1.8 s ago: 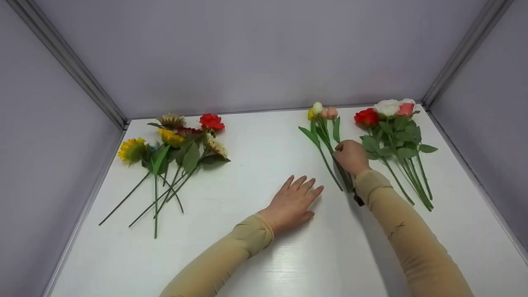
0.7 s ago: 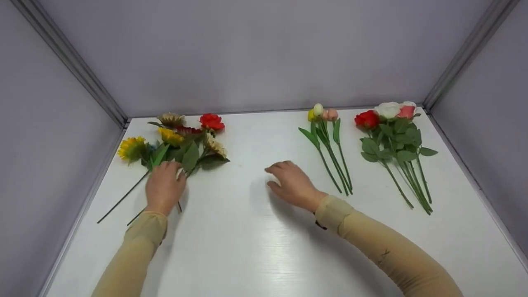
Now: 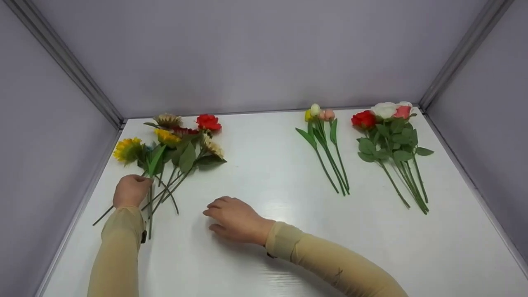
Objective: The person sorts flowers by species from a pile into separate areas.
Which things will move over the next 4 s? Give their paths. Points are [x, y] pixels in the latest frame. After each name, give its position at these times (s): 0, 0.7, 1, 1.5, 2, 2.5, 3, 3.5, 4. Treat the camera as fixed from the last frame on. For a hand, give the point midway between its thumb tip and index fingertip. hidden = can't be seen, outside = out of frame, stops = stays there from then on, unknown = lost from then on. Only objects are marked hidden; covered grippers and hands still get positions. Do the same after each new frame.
white and blue tulip: [152, 168] [153, 162] [183, 146] [265, 140] [290, 146] [295, 148] [333, 131] [333, 140] [333, 140]
left hand: [154, 180] [157, 166] [188, 152] [268, 149] [293, 156] [298, 158] [314, 178] [322, 191] unknown
right hand: [210, 217] [224, 205] [243, 189] [275, 181] [293, 187] [297, 187] [331, 159] [336, 160] [338, 160]

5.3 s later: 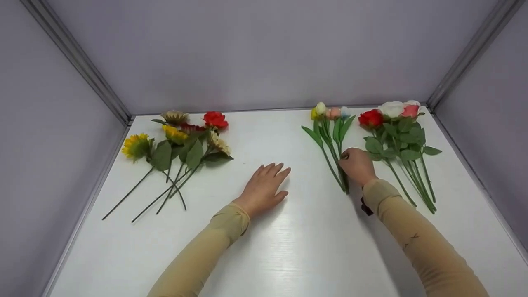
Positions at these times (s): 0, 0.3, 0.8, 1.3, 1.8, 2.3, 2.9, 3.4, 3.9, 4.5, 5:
yellow sunflower with short stem: [153, 163] [153, 163] [153, 163] [153, 163] [152, 162] [151, 161] [113, 152] [189, 138] [278, 140] [288, 146] [279, 147]
right hand: [341, 159] [335, 160] [332, 151] [260, 178] [229, 207] [233, 207] [240, 206] [259, 187] [284, 189] [289, 193] [283, 190]

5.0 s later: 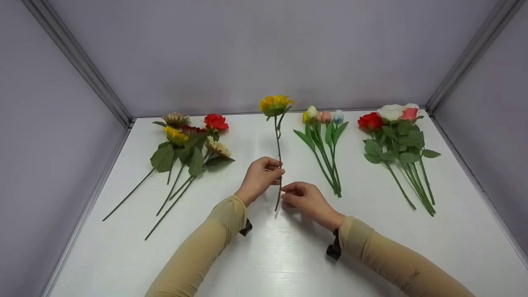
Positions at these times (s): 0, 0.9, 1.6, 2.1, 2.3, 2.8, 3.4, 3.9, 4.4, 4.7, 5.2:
yellow sunflower with short stem: [279, 148] [257, 151] stops
yellow sunflower with broad leaves: [153, 168] [153, 168] [153, 168] [153, 168] [153, 168] [157, 168] [154, 168] [153, 155] [257, 144] [286, 156] [296, 152]
left hand: [283, 167] [259, 164] [256, 164] [205, 168] [178, 174] [141, 182] [139, 185] [147, 172] [253, 165] [283, 176] [288, 199]
right hand: [283, 192] [280, 184] [280, 187] [265, 190] [246, 198] [222, 214] [229, 212] [242, 197] [273, 158] [283, 159] [293, 154]

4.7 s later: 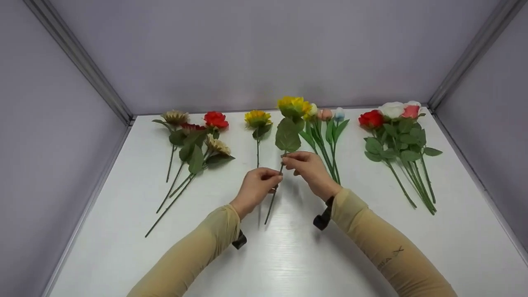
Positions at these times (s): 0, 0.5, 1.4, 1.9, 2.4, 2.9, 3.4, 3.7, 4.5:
yellow sunflower with broad leaves: [285, 154] [295, 151] [268, 144] [264, 150] stops
beige sunflower: [174, 143] [174, 143] [174, 143] [174, 143] [174, 143] [174, 143] [174, 143] [174, 143] [162, 149]
left hand: [282, 174] [287, 197] [259, 180] [251, 181] [249, 182] [239, 177] [179, 168] [166, 171] [160, 177]
right hand: [283, 157] [293, 152] [284, 154] [277, 162] [274, 166] [272, 170] [244, 187] [223, 202] [225, 208]

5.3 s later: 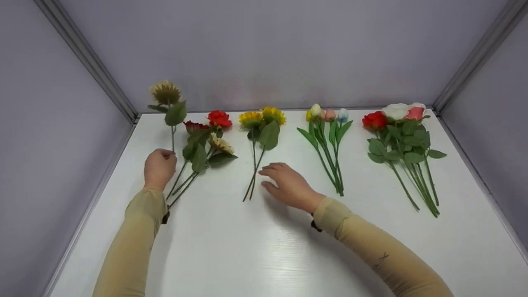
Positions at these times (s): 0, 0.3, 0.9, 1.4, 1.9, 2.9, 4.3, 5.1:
beige sunflower: [172, 125] [225, 119] [300, 142] [300, 148] [284, 148] [265, 150] stops
dark red sunflower: [189, 153] [189, 153] [189, 153] [189, 153] [189, 153] [189, 153] [188, 153] [176, 143]
left hand: [176, 155] [225, 152] [293, 180] [297, 189] [283, 183] [269, 179] [174, 182] [171, 171]
right hand: [261, 177] [281, 159] [296, 151] [298, 154] [287, 157] [291, 160] [206, 202] [235, 193]

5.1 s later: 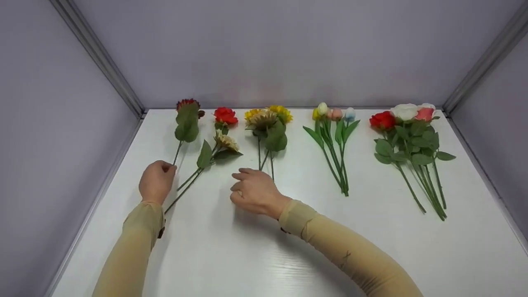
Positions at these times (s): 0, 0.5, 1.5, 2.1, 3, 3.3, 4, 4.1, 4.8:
dark red sunflower: [182, 139] [236, 120] [316, 138] [309, 141] [295, 138] [289, 133] [280, 139] stops
left hand: [176, 167] [229, 154] [308, 184] [304, 189] [289, 181] [256, 167] [198, 165] [199, 165] [189, 181]
right hand: [239, 191] [272, 159] [309, 153] [305, 156] [295, 154] [291, 148] [283, 150] [283, 150] [245, 172]

